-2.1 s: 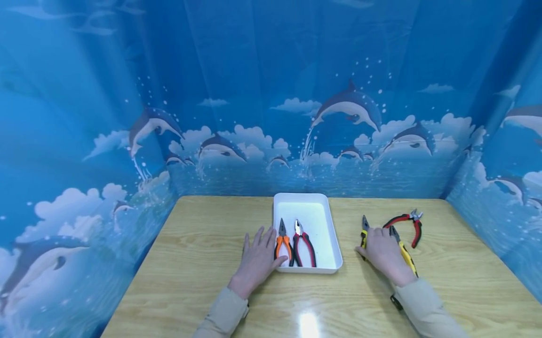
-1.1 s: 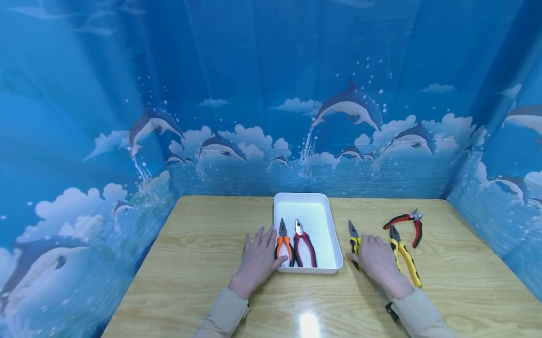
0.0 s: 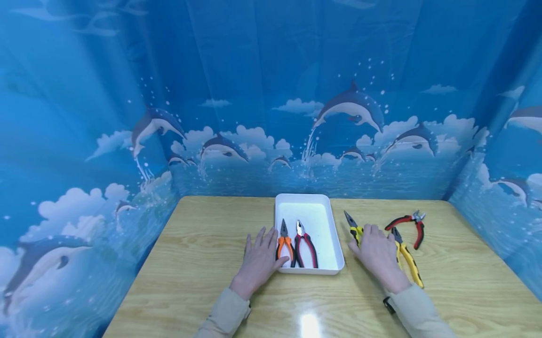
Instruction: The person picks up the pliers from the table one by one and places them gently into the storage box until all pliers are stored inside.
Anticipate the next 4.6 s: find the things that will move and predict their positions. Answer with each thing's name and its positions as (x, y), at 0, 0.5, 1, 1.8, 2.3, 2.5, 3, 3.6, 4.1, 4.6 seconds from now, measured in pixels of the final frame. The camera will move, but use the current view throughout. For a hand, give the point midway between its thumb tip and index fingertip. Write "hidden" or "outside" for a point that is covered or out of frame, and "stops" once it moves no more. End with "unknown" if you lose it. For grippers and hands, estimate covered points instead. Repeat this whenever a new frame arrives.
yellow and black needle-nose pliers: (357, 231) (351, 227) (338, 224) (318, 239) (316, 242) (316, 242) (317, 243) (319, 243) stops
right hand: (359, 240) (356, 238) (341, 235) (322, 247) (320, 251) (319, 253) (319, 252) (319, 247) (333, 237) (363, 235)

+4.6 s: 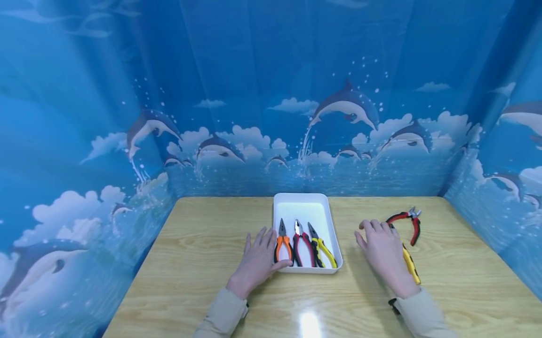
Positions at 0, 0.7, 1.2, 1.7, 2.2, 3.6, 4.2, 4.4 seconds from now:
large yellow and black combination pliers: (406, 254) (396, 246) (396, 246) (392, 247) (383, 247) (358, 241) (353, 243) (353, 243)
right hand: (359, 232) (401, 254) (398, 259) (393, 259) (385, 260) (360, 253) (355, 253) (354, 252)

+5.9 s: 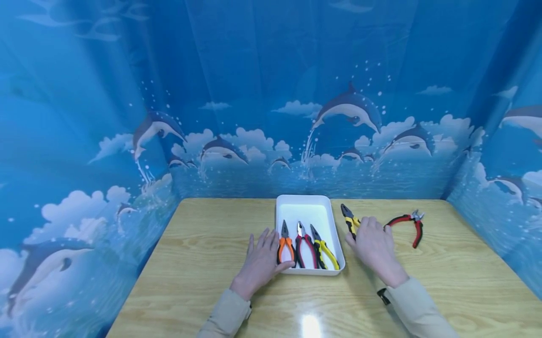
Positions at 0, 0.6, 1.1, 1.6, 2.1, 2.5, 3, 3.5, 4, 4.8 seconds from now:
large yellow and black combination pliers: (353, 224) (322, 214) (302, 214) (292, 214) (289, 215) (289, 215) (293, 219) stops
right hand: (356, 233) (323, 221) (304, 218) (294, 219) (289, 221) (289, 215) (295, 199) (322, 201) (362, 207) (388, 221)

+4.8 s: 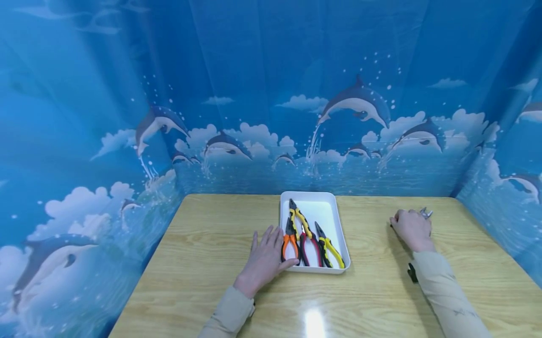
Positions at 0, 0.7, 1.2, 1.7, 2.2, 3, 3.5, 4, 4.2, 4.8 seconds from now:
red and black diagonal cutters: (424, 215) (422, 215) (418, 219) (416, 219) (408, 220) (395, 222) (387, 224) (381, 223) (378, 224) (373, 225)
right hand: (395, 220) (414, 226) (421, 228) (417, 231) (409, 234) (398, 237) (391, 237) (384, 239) (382, 239) (376, 242)

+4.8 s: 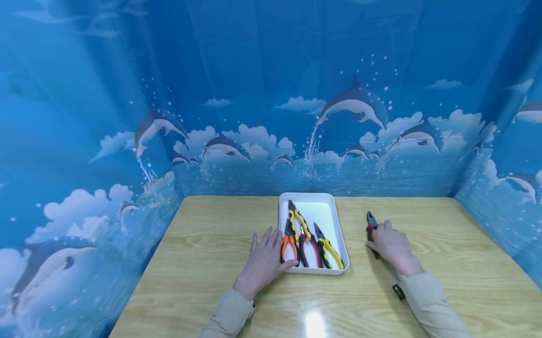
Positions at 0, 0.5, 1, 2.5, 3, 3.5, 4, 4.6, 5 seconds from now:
red and black diagonal cutters: (372, 225) (367, 228) (364, 232) (361, 236) (366, 232) (361, 220) (352, 217) (334, 212) (323, 211)
right hand: (375, 243) (370, 246) (366, 249) (366, 252) (369, 244) (365, 236) (357, 232) (339, 223) (327, 220)

